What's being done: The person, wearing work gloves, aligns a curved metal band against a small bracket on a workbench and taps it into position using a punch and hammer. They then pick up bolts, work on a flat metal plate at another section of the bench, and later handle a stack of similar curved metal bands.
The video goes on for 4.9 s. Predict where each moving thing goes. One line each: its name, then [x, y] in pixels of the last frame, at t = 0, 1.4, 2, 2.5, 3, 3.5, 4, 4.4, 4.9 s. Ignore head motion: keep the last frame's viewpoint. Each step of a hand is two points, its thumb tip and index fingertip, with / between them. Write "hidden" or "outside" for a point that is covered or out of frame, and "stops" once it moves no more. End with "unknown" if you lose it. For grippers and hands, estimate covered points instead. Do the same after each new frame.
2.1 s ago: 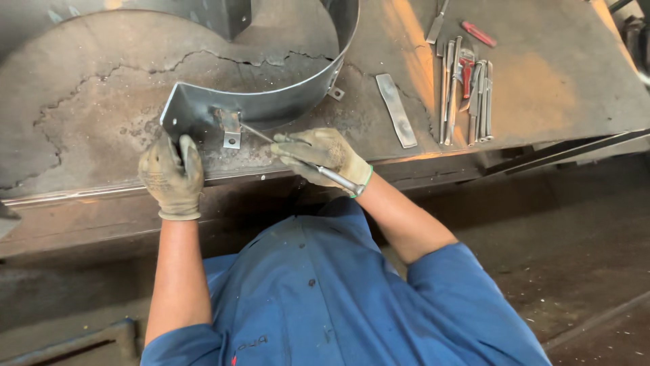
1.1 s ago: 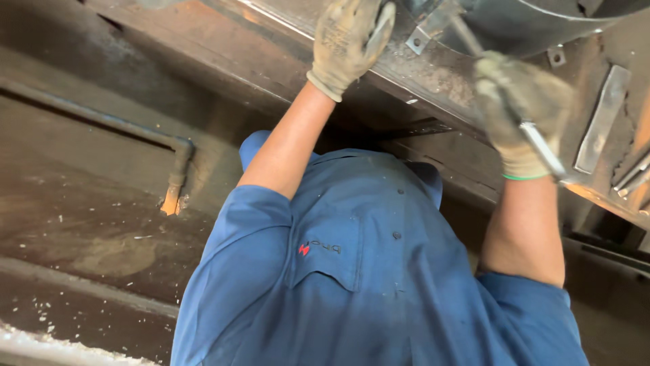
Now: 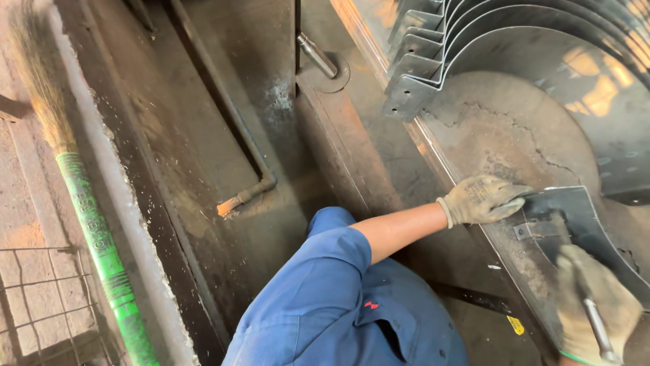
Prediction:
steel chisel with mushroomed head: [583, 288] [588, 271] [586, 270] [552, 258] [579, 273] [547, 262] [545, 267] [563, 269] [531, 259]
curved metal band with welded brackets: [625, 280] [632, 272] [636, 274] [634, 284] [640, 277] [622, 284] [614, 280] [609, 277] [599, 277]
left hand: [519, 205]/[529, 190] [518, 202]/[529, 186] [520, 200]/[529, 185] [519, 202]/[530, 185] [518, 202]/[528, 186] [512, 200]/[523, 187] [509, 198]/[515, 187] [506, 195]/[511, 185] [500, 195]/[494, 189]
right hand: [558, 272]/[557, 261] [571, 238]/[572, 227] [577, 241]/[578, 230] [569, 242]/[570, 231] [558, 234]/[561, 224] [528, 252]/[530, 236] [538, 253]/[541, 241] [541, 253]/[545, 240] [525, 256]/[531, 240]

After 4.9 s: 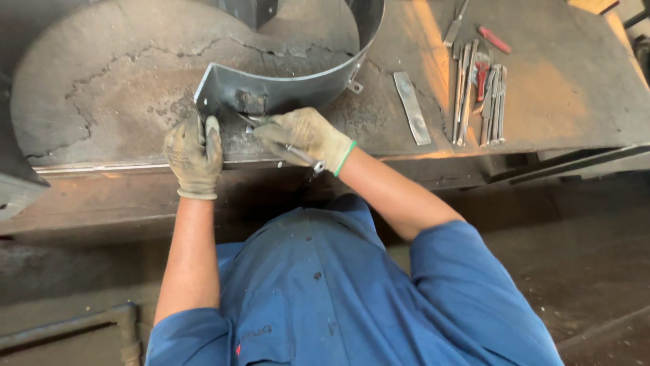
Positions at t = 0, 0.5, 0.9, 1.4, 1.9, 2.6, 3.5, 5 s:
steel chisel with mushroomed head: [279, 140] [286, 141] [294, 136] [278, 144] [288, 144] [295, 153] [295, 122] [283, 126]
right hand: [276, 142]/[260, 132] [273, 139]/[259, 127] [275, 137]/[263, 127] [266, 145]/[254, 132] [273, 142]/[258, 128] [273, 149]/[265, 142] [256, 119]/[252, 121] [259, 126]/[251, 124]

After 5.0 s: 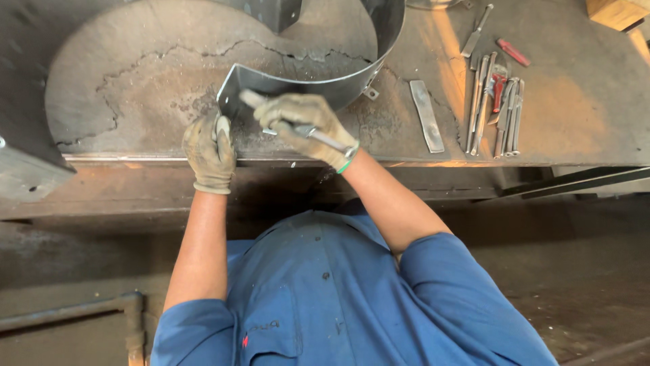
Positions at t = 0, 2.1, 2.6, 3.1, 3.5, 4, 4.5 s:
steel chisel with mushroomed head: [298, 125] [307, 146] [328, 137] [304, 152] [289, 152] [299, 142] [279, 144]
left hand: [225, 123]/[218, 112] [242, 127]/[249, 123] unknown
right hand: [274, 124]/[267, 122] [286, 134]/[277, 134] [286, 128]/[277, 127] [290, 141]/[295, 145] [280, 143]/[266, 128] [279, 141]/[267, 125] [268, 137]/[255, 123]

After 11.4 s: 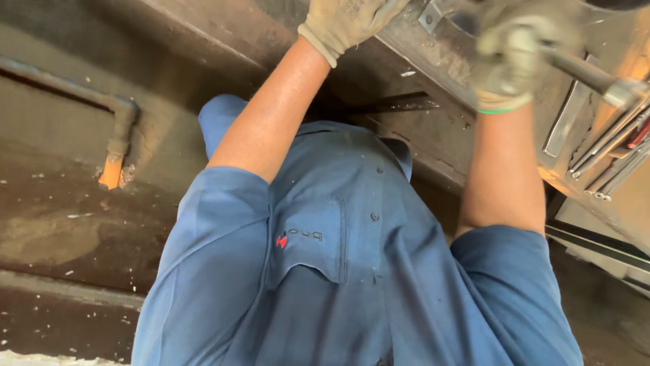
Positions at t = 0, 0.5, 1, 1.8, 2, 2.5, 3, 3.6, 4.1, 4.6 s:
steel chisel with mushroomed head: [538, 49] [587, 51] [537, 48] [541, 96] [530, 108] [533, 76] [515, 77] [560, 76] [516, 57] [535, 121]
curved metal band with welded brackets: hidden hidden [582, 8] [536, 19] [544, 16] [543, 14] [550, 13] [501, 25] [505, 29] [510, 32]
right hand: [522, 38]/[514, 33] [545, 36]/[536, 36] [509, 43]/[502, 47] [510, 78]/[502, 90] [504, 81]/[500, 90] [510, 49]/[498, 60] [495, 52]/[486, 62] [534, 47]/[516, 65] [491, 38]/[482, 56] [545, 113]/[536, 104]

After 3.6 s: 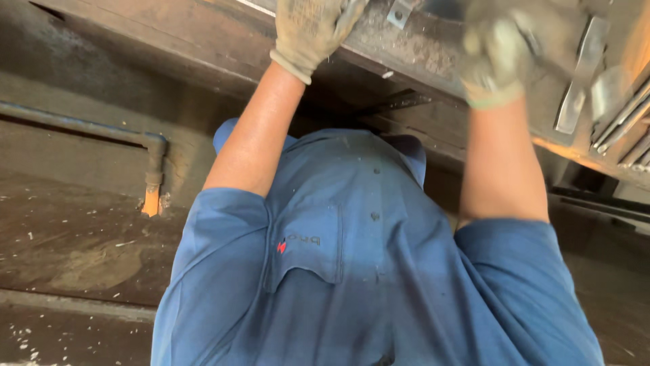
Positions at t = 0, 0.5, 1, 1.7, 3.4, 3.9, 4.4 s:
steel chisel with mushroomed head: [533, 49] [493, 35] [530, 97] [521, 94] [523, 99] [500, 81] [468, 89]
right hand: [497, 25]/[487, 45] [462, 22]/[459, 41] [538, 87]/[528, 79] [523, 89]/[520, 80] [511, 88]/[511, 82] [480, 53]/[473, 52] [453, 79]/[452, 72]

